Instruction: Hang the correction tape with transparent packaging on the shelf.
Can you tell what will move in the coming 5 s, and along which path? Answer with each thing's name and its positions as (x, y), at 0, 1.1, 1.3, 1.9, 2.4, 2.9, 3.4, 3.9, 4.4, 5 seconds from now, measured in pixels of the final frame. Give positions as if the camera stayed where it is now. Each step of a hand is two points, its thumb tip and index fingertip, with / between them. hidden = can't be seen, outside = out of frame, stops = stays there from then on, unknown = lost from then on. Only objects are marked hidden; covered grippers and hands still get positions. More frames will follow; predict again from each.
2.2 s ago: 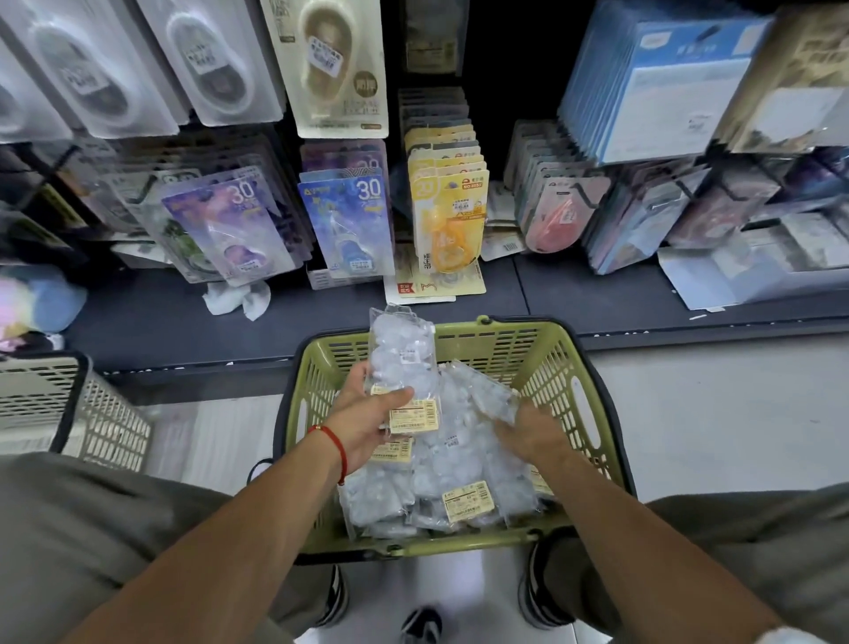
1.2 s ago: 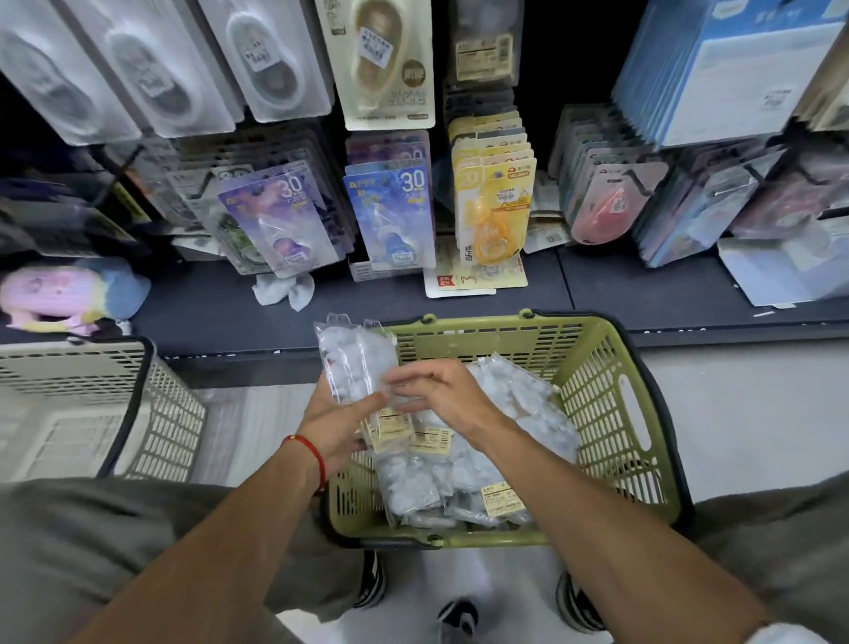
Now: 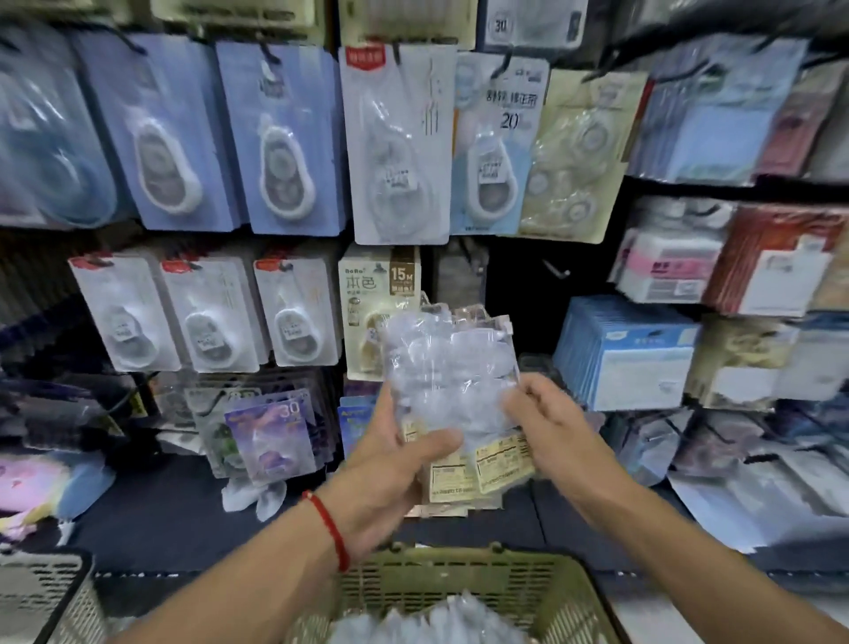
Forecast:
bunch of clear correction tape packs: (431, 402) (372, 359) (380, 371) (367, 363) stops
clear correction tape pack: (486, 402) (478, 334) (477, 319) hidden hidden hidden hidden hidden hidden hidden
clear correction tape pack: hidden hidden hidden (466, 361) (484, 345) (482, 339) (479, 302) hidden hidden hidden
clear correction tape pack: hidden hidden hidden hidden hidden hidden (436, 368) (484, 344) (469, 309) hidden
left hand: (471, 443)/(430, 381) (391, 393)/(365, 329) (409, 410)/(372, 338) (391, 373)/(362, 339) (393, 383)/(370, 337) (394, 384)/(372, 341) (404, 381)/(387, 354) (394, 379)/(383, 350) (390, 375)/(376, 349) (375, 379)/(378, 350)
right hand: (506, 386)/(497, 405) (492, 322)/(489, 344) (493, 355)/(500, 358) (469, 359)/(468, 355) (495, 329)/(491, 335) (493, 352)/(495, 351) (446, 369)/(443, 377) (492, 335)/(489, 347) (491, 379)/(488, 344) (458, 345)/(452, 289)

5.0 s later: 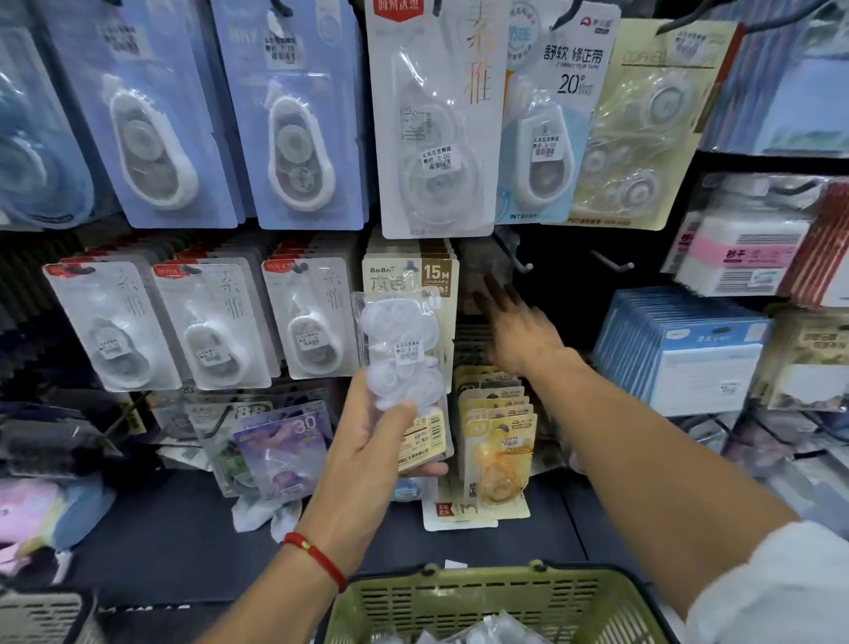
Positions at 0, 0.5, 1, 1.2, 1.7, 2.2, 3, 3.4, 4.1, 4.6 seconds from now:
bunch of clear correction tape packs: (405, 378) (474, 389) (523, 350) (526, 353) (498, 308) (483, 284) stops
left hand: (413, 401)/(416, 367) (479, 427)/(463, 380) (487, 441)/(480, 371) (499, 442)/(489, 376) (492, 430)/(472, 362) outside/(445, 628) outside outside outside outside
right hand: (487, 348)/(478, 287) (503, 395)/(484, 405) (559, 342)/(560, 386) (562, 345)/(561, 388) (526, 352)/(523, 345) outside/(561, 640) outside outside outside (584, 614)/(568, 617)

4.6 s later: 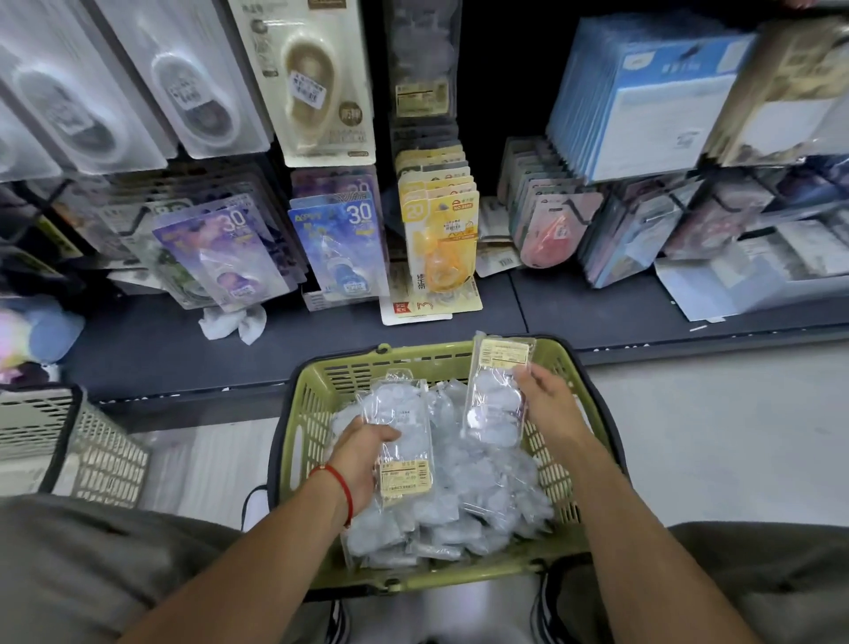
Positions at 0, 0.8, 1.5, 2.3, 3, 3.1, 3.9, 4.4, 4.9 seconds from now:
bunch of clear correction tape packs: (399, 441) (352, 400) (404, 394) (350, 153) (298, 125) (296, 125) (351, 159) (327, 152) (323, 158)
clear correction tape pack: (497, 389) (386, 402) (441, 423) hidden hidden hidden hidden hidden hidden
clear correction tape pack: hidden hidden (480, 370) (480, 127) (462, 60) (462, 60) outside hidden hidden
left hand: (399, 438)/(387, 421) (374, 399)/(345, 382) (418, 394)/(399, 364) (366, 157)/(308, 84) (315, 130)/(254, 42) (308, 127)/(248, 40) (367, 166)/(320, 89) (356, 151)/(308, 83) (346, 160)/(296, 87)
right hand: (515, 366)/(502, 370) (456, 432)/(476, 423) (477, 375)/(469, 364) (486, 119)/(487, 141) (489, 15)/(483, 90) (483, 14)/(480, 90) (376, 149)/(388, 158) (473, 44)/(475, 47) (493, 66)/(467, 53)

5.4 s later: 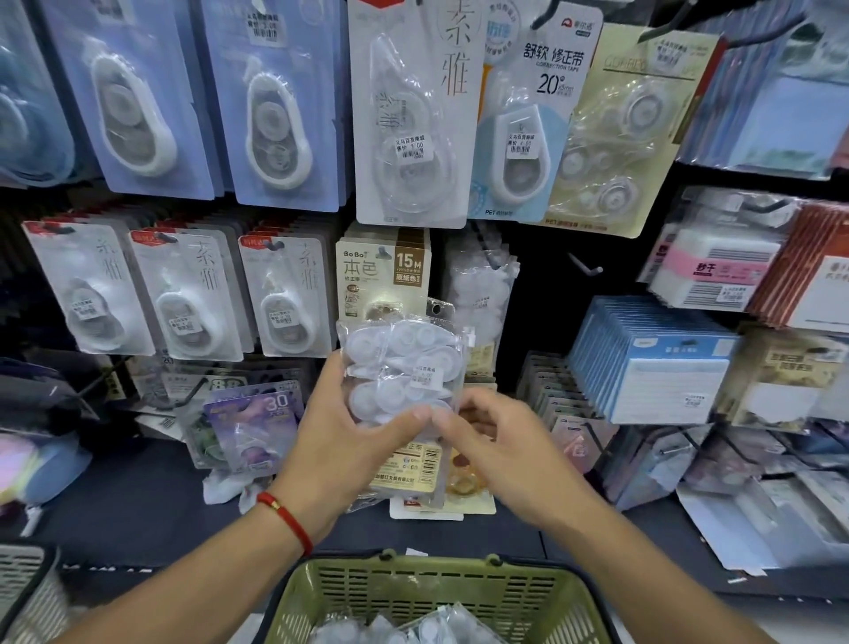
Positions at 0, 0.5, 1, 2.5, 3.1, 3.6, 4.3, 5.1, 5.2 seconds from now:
bunch of clear correction tape packs: (401, 402) (386, 404) (375, 403) (496, 353) (479, 291) (471, 302) stops
left hand: (432, 417)/(390, 351) (400, 417)/(388, 354) (387, 411)/(373, 348) (449, 425)/(459, 363) (379, 408)/(411, 330) (385, 433)/(407, 389) outside/(384, 637) outside/(326, 640) outside/(334, 643)
right hand: (434, 407)/(433, 419) (529, 345)/(519, 372) (529, 344)/(505, 366) (518, 334)/(503, 364) (464, 361)/(459, 310) (480, 353)/(474, 330) outside/(448, 635) outside outside

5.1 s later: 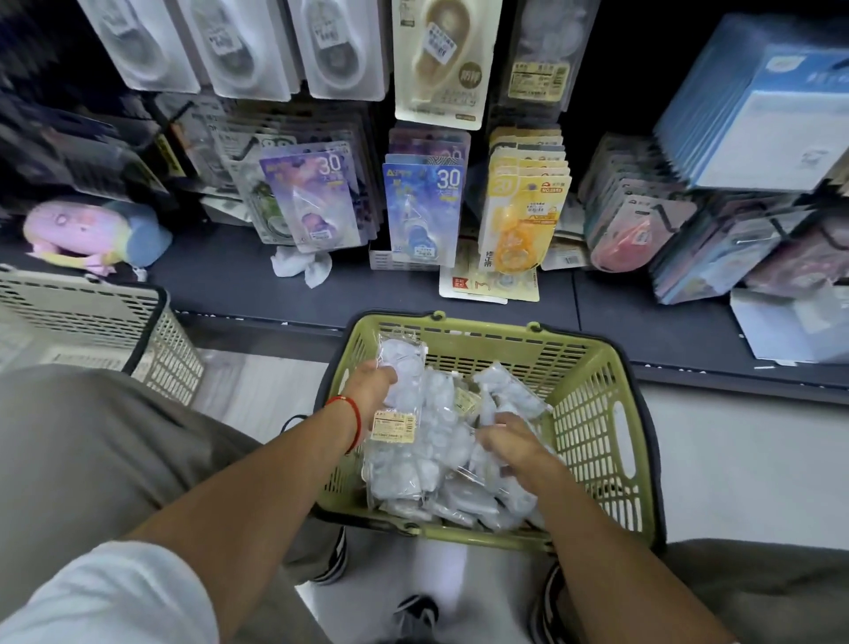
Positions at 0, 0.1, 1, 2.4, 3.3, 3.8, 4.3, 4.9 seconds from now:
bunch of clear correction tape packs: (398, 389) (406, 391) (357, 356) (394, 418) (364, 354) (419, 351) (424, 282) (464, 112)
clear correction tape pack: (488, 438) (506, 431) hidden hidden hidden hidden hidden hidden
clear correction tape pack: hidden hidden hidden hidden (442, 411) (489, 341) (446, 269) (593, 42)
left hand: (391, 379)/(388, 370) (399, 381)/(395, 372) (361, 358)/(350, 338) (414, 403)/(415, 384) (380, 347)/(353, 328) (441, 353)/(412, 324) (398, 249)/(421, 251) (501, 122)/(444, 55)
right hand: (481, 439)/(484, 427) (513, 439)/(510, 432) (458, 412)/(451, 392) (398, 343)/(416, 328) (435, 423)/(457, 403) (481, 346)/(498, 323) (440, 267)/(471, 241) (606, 35)/(607, 63)

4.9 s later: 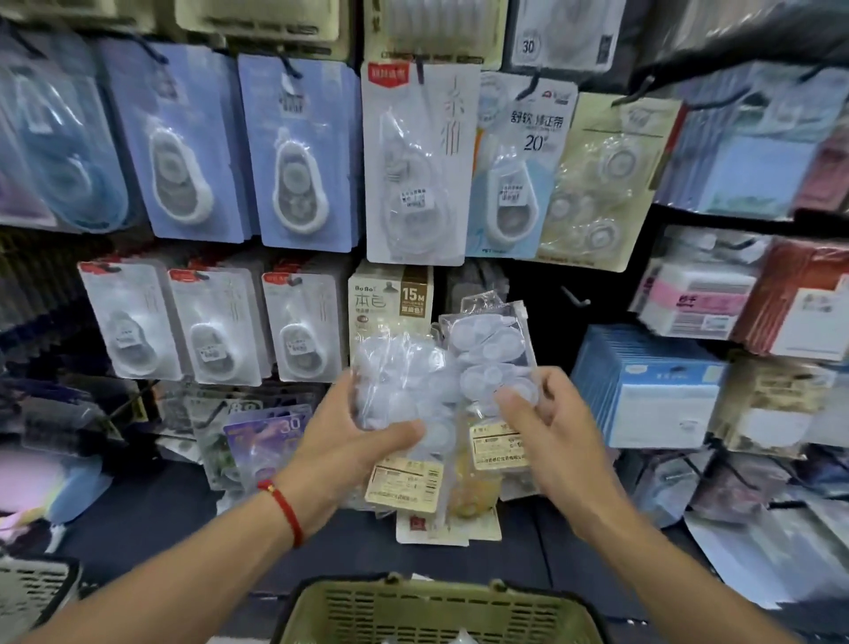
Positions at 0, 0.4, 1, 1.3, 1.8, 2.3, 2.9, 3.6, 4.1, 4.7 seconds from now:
bunch of clear correction tape packs: (403, 418) (379, 412) (372, 413) (384, 428) (371, 419) (376, 419) (366, 411) (382, 426) (367, 428) (368, 424)
clear correction tape pack: (492, 385) (503, 368) (495, 369) (478, 317) (478, 317) hidden hidden hidden hidden hidden
clear correction tape pack: hidden hidden hidden hidden (438, 418) (490, 371) (483, 374) (465, 334) (465, 334) hidden
clear correction tape pack: hidden hidden hidden hidden hidden hidden hidden hidden (432, 420) (498, 375)
left hand: (431, 435)/(388, 370) (391, 434)/(359, 350) (386, 433)/(354, 361) (396, 453)/(368, 375) (410, 430)/(367, 370) (405, 429)/(361, 368) (395, 426)/(357, 368) (408, 433)/(375, 379) (380, 407)/(370, 369) (364, 392)/(358, 366)
right hand: (499, 386)/(505, 396) (527, 358)/(517, 377) (512, 357)/(502, 380) (483, 408)/(486, 414) (443, 422)/(447, 420) (504, 370)/(499, 379) (504, 369)/(498, 386) (416, 434)/(424, 437) (446, 417)/(448, 427) (520, 377)/(514, 388)

